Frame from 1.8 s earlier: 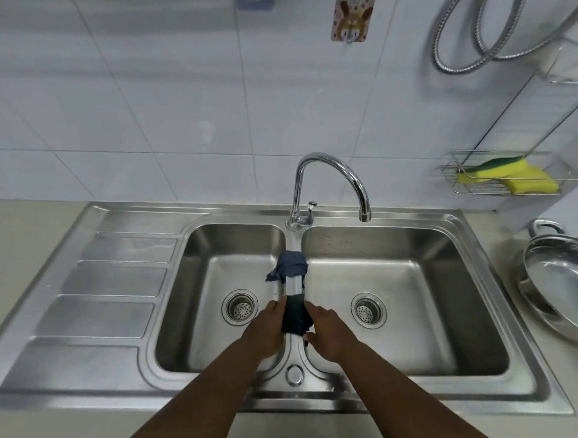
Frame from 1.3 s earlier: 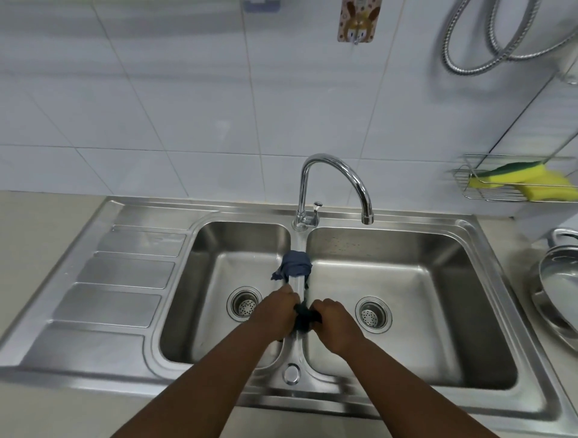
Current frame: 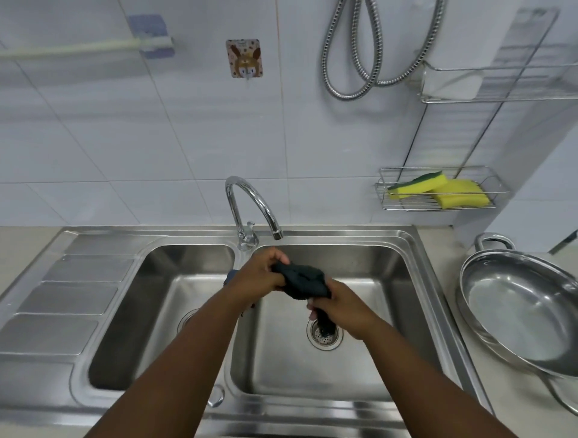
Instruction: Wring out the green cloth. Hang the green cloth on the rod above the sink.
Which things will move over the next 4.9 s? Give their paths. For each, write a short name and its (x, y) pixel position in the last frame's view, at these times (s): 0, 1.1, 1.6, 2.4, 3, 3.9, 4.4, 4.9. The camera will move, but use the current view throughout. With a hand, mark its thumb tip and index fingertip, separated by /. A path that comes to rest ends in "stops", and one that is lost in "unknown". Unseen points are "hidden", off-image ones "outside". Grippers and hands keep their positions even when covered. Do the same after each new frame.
dark green cloth: (304, 283) (317, 302) (320, 309) (324, 306) (314, 312) (302, 302) (222, 287) (113, 297)
left hand: (283, 282)/(289, 267) (310, 292)/(315, 287) (306, 301)/(303, 299) (314, 311)/(329, 291) (307, 322)/(299, 324) (292, 321)/(296, 303) (222, 286)/(231, 266) (140, 284)/(141, 284)
right hand: (310, 303)/(305, 292) (311, 300)/(299, 304) (318, 331)/(320, 325) (319, 329)/(330, 324) (325, 310)/(329, 317) (304, 307)/(301, 288) (240, 289)/(238, 283) (158, 252)/(155, 256)

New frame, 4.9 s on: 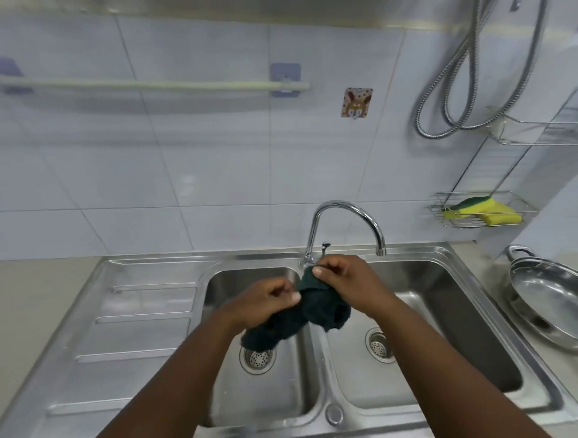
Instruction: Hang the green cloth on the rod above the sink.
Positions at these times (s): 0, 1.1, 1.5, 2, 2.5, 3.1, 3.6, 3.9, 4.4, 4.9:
dark green cloth: (300, 312) (271, 283) (253, 212) (260, 300) (190, 225) (118, 108) (131, 138) (130, 134) stops
left hand: (302, 301)/(295, 301) (203, 239)/(201, 234) (182, 225)/(184, 225) (170, 278)/(171, 269) (62, 170)/(60, 165) outside (13, 75)/(17, 69) (38, 92)/(32, 77) (40, 101)/(30, 71) outside/(7, 78)
right hand: (313, 269)/(311, 273) (321, 279)/(324, 279) (320, 238)/(325, 236) (312, 271)/(312, 266) (237, 163)/(245, 165) (143, 19)/(142, 14) (119, 82)/(125, 54) (115, 81)/(143, 72) (129, 84)/(150, 77) (144, 78)/(155, 81)

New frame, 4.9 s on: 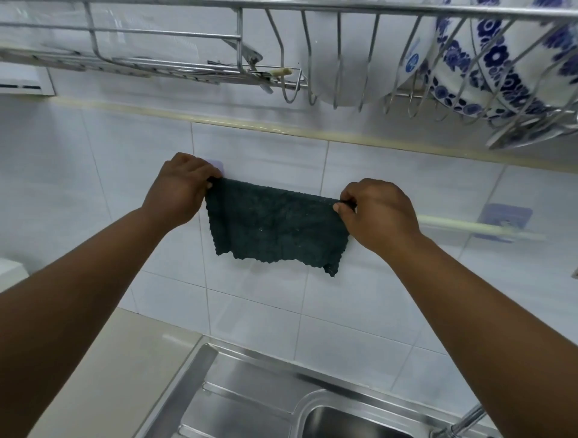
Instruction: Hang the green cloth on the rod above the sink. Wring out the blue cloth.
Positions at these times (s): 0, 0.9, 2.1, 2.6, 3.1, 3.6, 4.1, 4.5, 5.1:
left hand: (201, 183)/(212, 178) (366, 385)/(360, 353) outside outside outside outside outside outside outside
right hand: (338, 200)/(344, 202) (476, 412)/(472, 404) outside outside outside outside outside outside outside

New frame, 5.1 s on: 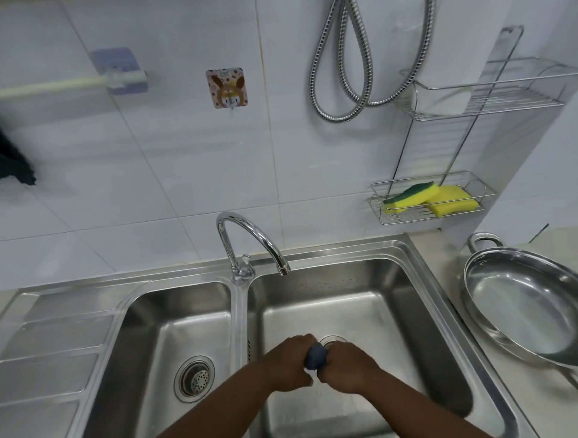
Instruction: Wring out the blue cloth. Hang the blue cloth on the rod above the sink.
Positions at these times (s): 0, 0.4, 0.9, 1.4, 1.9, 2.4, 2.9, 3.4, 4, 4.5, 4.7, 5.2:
blue cloth: (315, 356) (323, 361) (313, 363) (314, 350) (312, 349) (308, 308) (305, 331) (276, 348) (190, 359) (135, 372) (154, 343) (107, 332)
left hand: (311, 379)/(316, 350) (320, 349)/(325, 337) (305, 370)/(296, 373) (320, 378)/(315, 372) (324, 372)/(319, 363) (277, 318)/(286, 301) (322, 367)/(309, 337) (238, 354)/(253, 347) (150, 305)/(154, 315) (118, 379)/(134, 318) (109, 372)/(101, 380) (27, 314)/(29, 316)
right hand: (321, 376)/(324, 374) (317, 376)/(331, 379) (324, 365)/(331, 370) (321, 352)/(334, 350) (314, 355)/(317, 338) (333, 306)/(322, 314) (326, 313)/(327, 312) (318, 310)/(322, 324) (228, 338)/(216, 341) (156, 283)/(140, 293) (184, 251)/(175, 260) (171, 280)/(166, 281)

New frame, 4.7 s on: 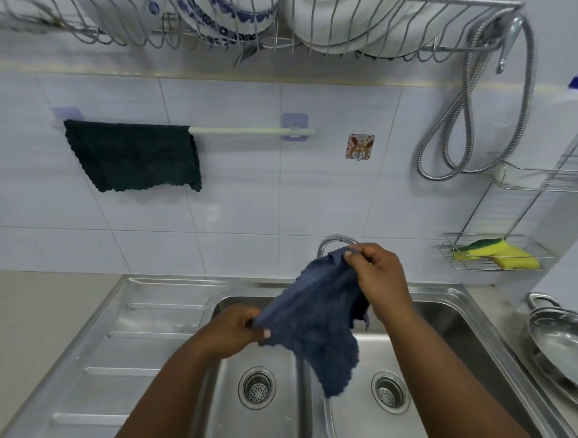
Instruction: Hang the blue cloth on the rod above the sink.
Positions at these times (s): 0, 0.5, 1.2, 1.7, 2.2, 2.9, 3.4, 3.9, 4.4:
blue cloth: (316, 316) (270, 305) (242, 370) (236, 283) (234, 206) (222, 156) (220, 161) (219, 160) (224, 157)
left hand: (270, 336)/(265, 341) (210, 282)/(213, 283) (177, 348)/(181, 351) (165, 258)/(170, 255) (162, 158)/(165, 156) (166, 98)/(158, 102) (188, 120)/(189, 136) (184, 124)/(180, 135) (158, 130)/(164, 124)
right hand: (348, 251)/(343, 256) (318, 275)/(320, 274) (314, 346)/(316, 339) (311, 263)/(307, 265) (308, 162)/(307, 162) (272, 121)/(269, 98) (249, 121)/(272, 139) (253, 144)/(269, 128) (281, 136)/(279, 130)

